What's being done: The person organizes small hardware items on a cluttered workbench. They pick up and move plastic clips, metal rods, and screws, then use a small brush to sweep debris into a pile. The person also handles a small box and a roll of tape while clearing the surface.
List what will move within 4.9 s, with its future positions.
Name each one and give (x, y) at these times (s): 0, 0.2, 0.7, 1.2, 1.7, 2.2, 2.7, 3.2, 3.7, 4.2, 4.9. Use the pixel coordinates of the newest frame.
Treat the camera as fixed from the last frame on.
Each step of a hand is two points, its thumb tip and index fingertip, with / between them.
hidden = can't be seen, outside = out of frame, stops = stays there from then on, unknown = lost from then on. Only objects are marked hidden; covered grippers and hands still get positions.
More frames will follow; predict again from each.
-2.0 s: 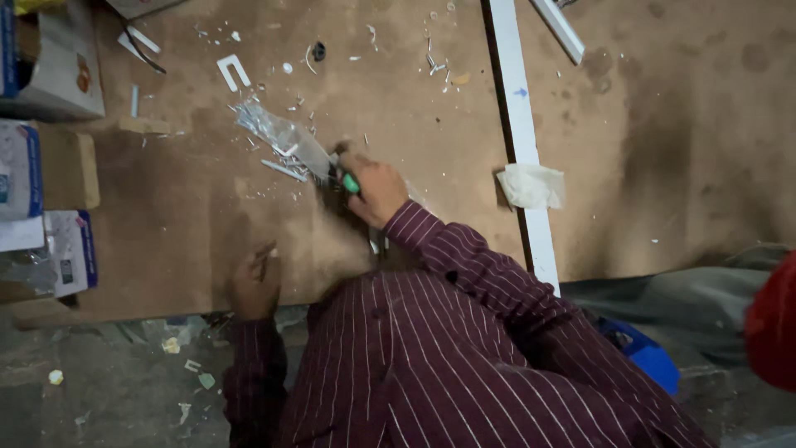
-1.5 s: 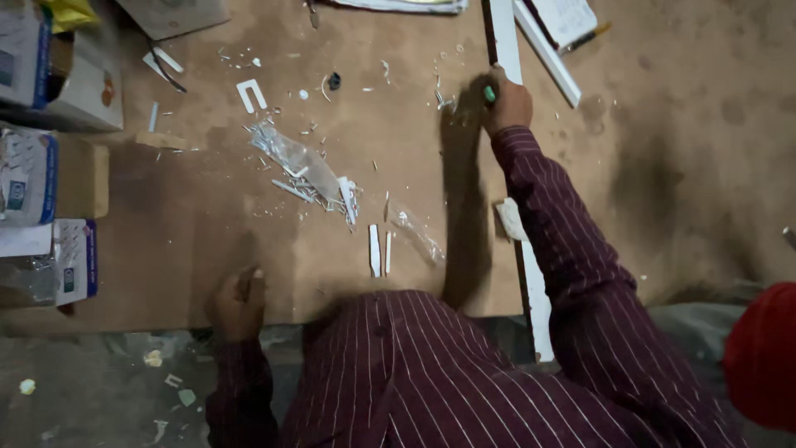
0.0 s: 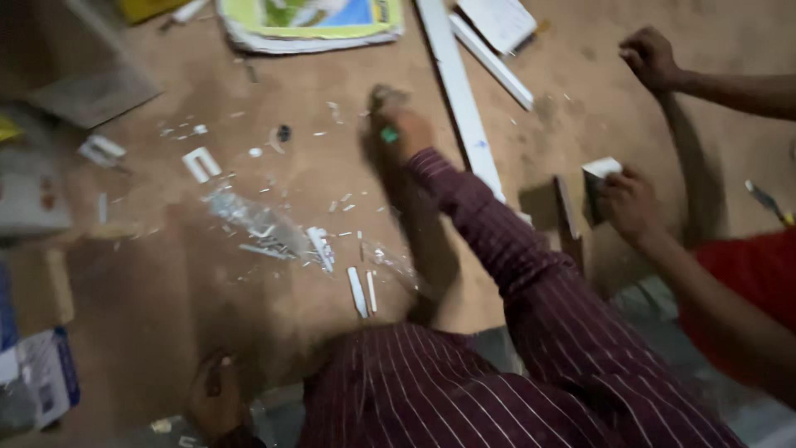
green-handled scraper: (388, 124) (354, 190) (348, 203) (370, 207) (438, 172) (394, 211) (402, 218) (412, 228) (388, 241) (396, 243) (435, 252)
left hand: (225, 361)/(224, 356) (220, 349)/(216, 343) (242, 322)/(241, 318) (262, 317)/(261, 309) (267, 343)/(264, 334) (260, 348)/(255, 338) (260, 351)/(252, 343) (263, 352)/(258, 342) (267, 369)/(258, 363) (267, 364)/(262, 360) (264, 373)/(259, 374)
right hand: (384, 128)/(380, 114) (357, 216)/(351, 198) (351, 228)/(341, 206) (363, 227)/(359, 206) (439, 182)/(435, 172) (397, 227)/(388, 211) (404, 236)/(403, 218) (414, 244)/(410, 228) (397, 257)/(390, 242) (394, 257)/(392, 241) (370, 224)/(341, 188)

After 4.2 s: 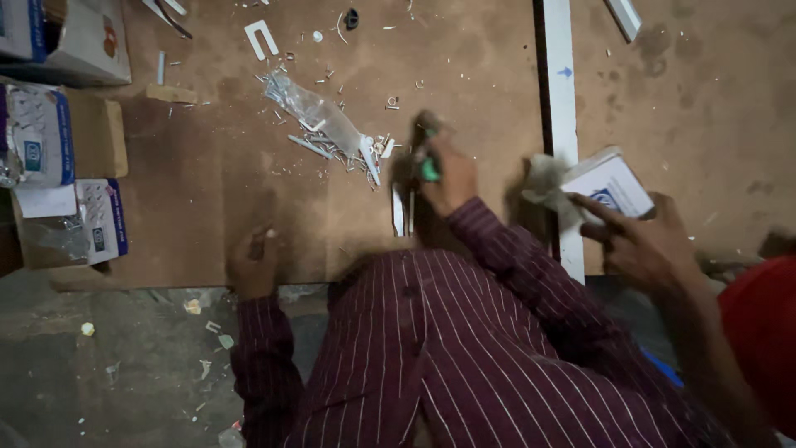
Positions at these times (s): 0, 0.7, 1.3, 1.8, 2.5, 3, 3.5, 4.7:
green-handled scraper: (428, 152) (463, 156) (350, 174) (358, 145) (373, 96) (326, 7) (330, 132) (308, 101)
long clear plastic bag: (313, 113) (313, 113) (313, 113) (313, 113) (313, 113) (313, 113) (288, 122) (283, 178)
white U-shaped plastic clip: (260, 39) (260, 39) (260, 39) (260, 39) (260, 39) (260, 39) (260, 39) (297, 112)
bunch of small screws: (347, 157) (347, 157) (319, 155) (295, 170) (295, 170) (295, 170) (299, 174) (262, 147)
left hand: (272, 235)/(268, 231) (266, 241)/(263, 243) (240, 257)/(245, 252) (249, 252)/(244, 247) (241, 255)/(238, 248) (232, 257)/(231, 249) (238, 257)/(234, 245) (213, 242)/(209, 233)
right hand: (421, 167)/(424, 148) (403, 103)/(383, 53) (237, 189)/(224, 195) (232, 155)/(211, 155) (377, 107)/(364, 89) (327, 17)/outside (364, 151)/(339, 140) (343, 122)/(336, 118)

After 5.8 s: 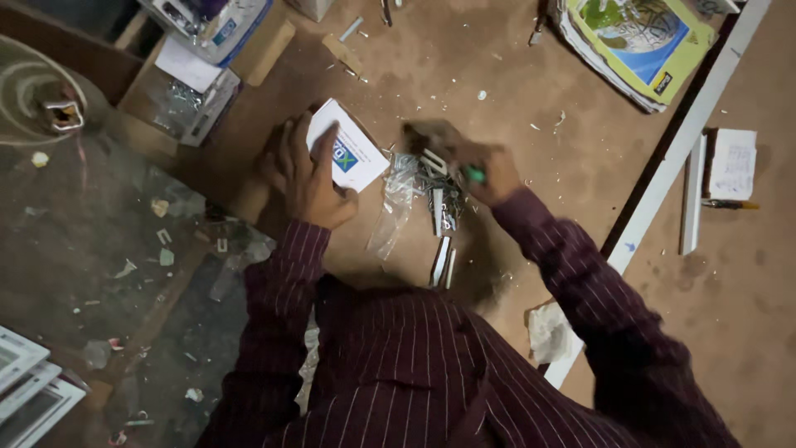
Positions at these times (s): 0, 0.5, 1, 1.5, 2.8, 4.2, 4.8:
green-handled scraper: (450, 153) (426, 193) (448, 208) (444, 213) (491, 197) (457, 107) (394, 29)
small white XDX box: (345, 148) (351, 146) (341, 147) (341, 143) (334, 150) (328, 144) (325, 144)
long clear plastic bag: (396, 205) (409, 221) (444, 237) (463, 201) (469, 244) (460, 249) (460, 249)
white U-shaped plastic clip: (434, 162) (494, 193) stops
bunch of small screws: (443, 199) (457, 178) (473, 199) (475, 191) (471, 206) stops
left hand: (351, 190)/(329, 125) (369, 191)/(331, 112) (365, 175)/(312, 107) (353, 180)/(320, 108) (352, 190)/(312, 117) stops
right hand: (460, 175)/(452, 164) (442, 223)/(434, 219) (469, 244)/(452, 238) (474, 245)/(449, 240) (506, 231)/(492, 210) (461, 133)/(454, 114) (399, 44)/(394, 34)

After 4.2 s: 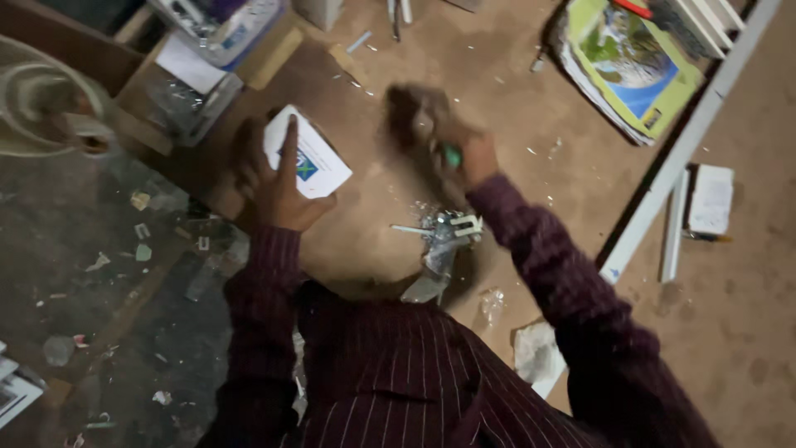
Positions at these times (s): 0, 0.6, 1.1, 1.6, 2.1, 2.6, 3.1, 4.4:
green-handled scraper: (439, 132) (386, 53) (360, 152) (443, 194) (386, 79) (391, 205) (422, 186) (455, 183)
bunch of small screws: (443, 229) (443, 229) (438, 229) (433, 229) (443, 222) (436, 230) (429, 238) (434, 234)
flat tan scrap: (348, 65) (348, 65) (368, 128) (385, 183) (400, 220) stops
right hand: (441, 156)/(435, 138) (389, 67)/(385, 57) (377, 188)/(365, 182) (456, 220)/(449, 215) (391, 106)/(379, 91) (410, 241)/(396, 236) (437, 221)/(430, 222) (459, 213)/(452, 207)

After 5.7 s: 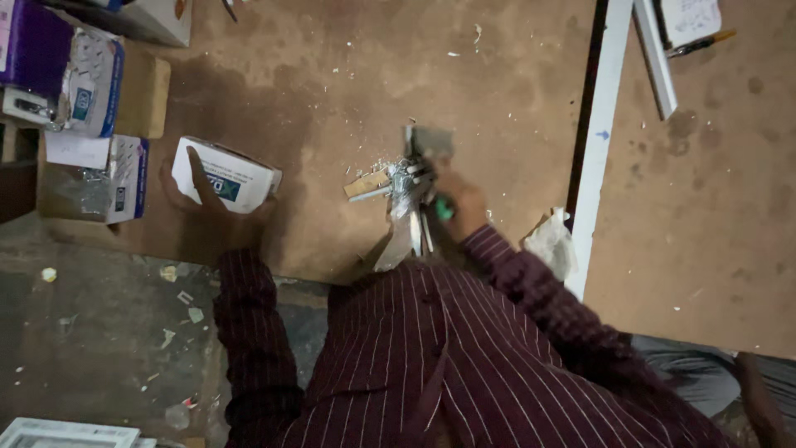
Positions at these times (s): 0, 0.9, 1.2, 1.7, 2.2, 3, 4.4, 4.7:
green-handled scraper: (437, 172) (590, 244) (646, 292) (662, 307) (657, 278) (632, 271) (615, 282) (615, 282)
small white XDX box: (226, 177) (190, 162) stops
long clear plastic bag: (398, 227) (401, 244) (401, 244) (419, 215) (418, 236) (396, 229) (54, 254) (52, 237)
white U-shaped plastic clip: (414, 183) (414, 183) (414, 183) (430, 187) (448, 182) (416, 173) outside outside
crumpled whitish plastic bag: (551, 245) (551, 245) (551, 245) (551, 245) (551, 245) (551, 245) (485, 277) (480, 276)
bunch of small screws: (405, 178) (380, 169) stops
short grey rod: hidden (322, 166) (309, 162) (289, 156) stops
white wedge-shaped plastic piece: hidden (436, 208) (436, 208) (436, 208) (435, 193) (400, 177) hidden hidden
left hand: (272, 195)/(188, 153) (399, 219)/(365, 174) (412, 210)/(369, 171) (443, 219)/(413, 184) (428, 208)/(431, 170) (412, 193)/(392, 168) outside outside
right hand: (440, 197)/(433, 186) (581, 242)/(582, 242) (645, 284)/(655, 288) (670, 308)/(692, 311) (674, 272)/(685, 275) (656, 280)/(648, 290) (504, 296)/(522, 275) (503, 290)/(514, 266)

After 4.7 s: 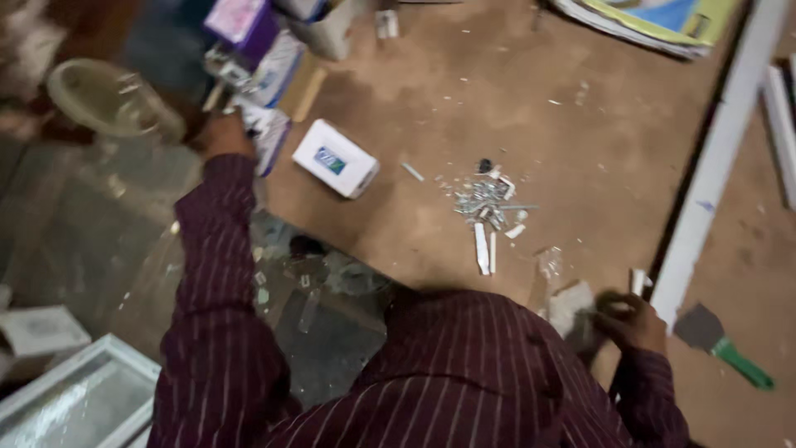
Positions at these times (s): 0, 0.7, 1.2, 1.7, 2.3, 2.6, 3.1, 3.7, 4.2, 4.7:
white U-shaped plastic clip: (252, 118) (283, 140) (309, 158) (309, 158) (309, 158) (309, 158) (309, 158) (309, 158) (309, 158) hidden
crumpled whitish plastic bag: (571, 310) (567, 316) (637, 292) (591, 271) (528, 274) (545, 271) (522, 246) (521, 241) (588, 241) (565, 221)
small clear plastic wrapper: (547, 270) (547, 270) (547, 270) (547, 270) (519, 287) (529, 284) hidden hidden (556, 273) (544, 257)
flat white tapered strip: (481, 249) (481, 249) (481, 249) (483, 261) hidden hidden hidden hidden (481, 243) (436, 243)
thin white stick: (493, 251) (493, 251) (493, 251) (492, 258) (484, 251) (485, 252) (484, 260) hidden hidden (439, 241)
left hand: (244, 138)/(237, 109) (255, 170)/(246, 154) (352, 177)/(345, 170) (535, 279)/(505, 223) (518, 266)/(501, 221) (514, 270)/(498, 220) (512, 274)/(501, 221) (507, 272)/(497, 224) (500, 265)/(494, 235) (465, 231)/(466, 244)
right hand: (596, 317)/(610, 298) (593, 335)/(615, 311) (674, 302)/(678, 302) (623, 288)/(628, 287) (552, 304)/(565, 272) (567, 289)/(579, 269) (551, 256)/(558, 240) (546, 253)/(553, 225) (580, 247)/(580, 235) (565, 236)/(555, 228)

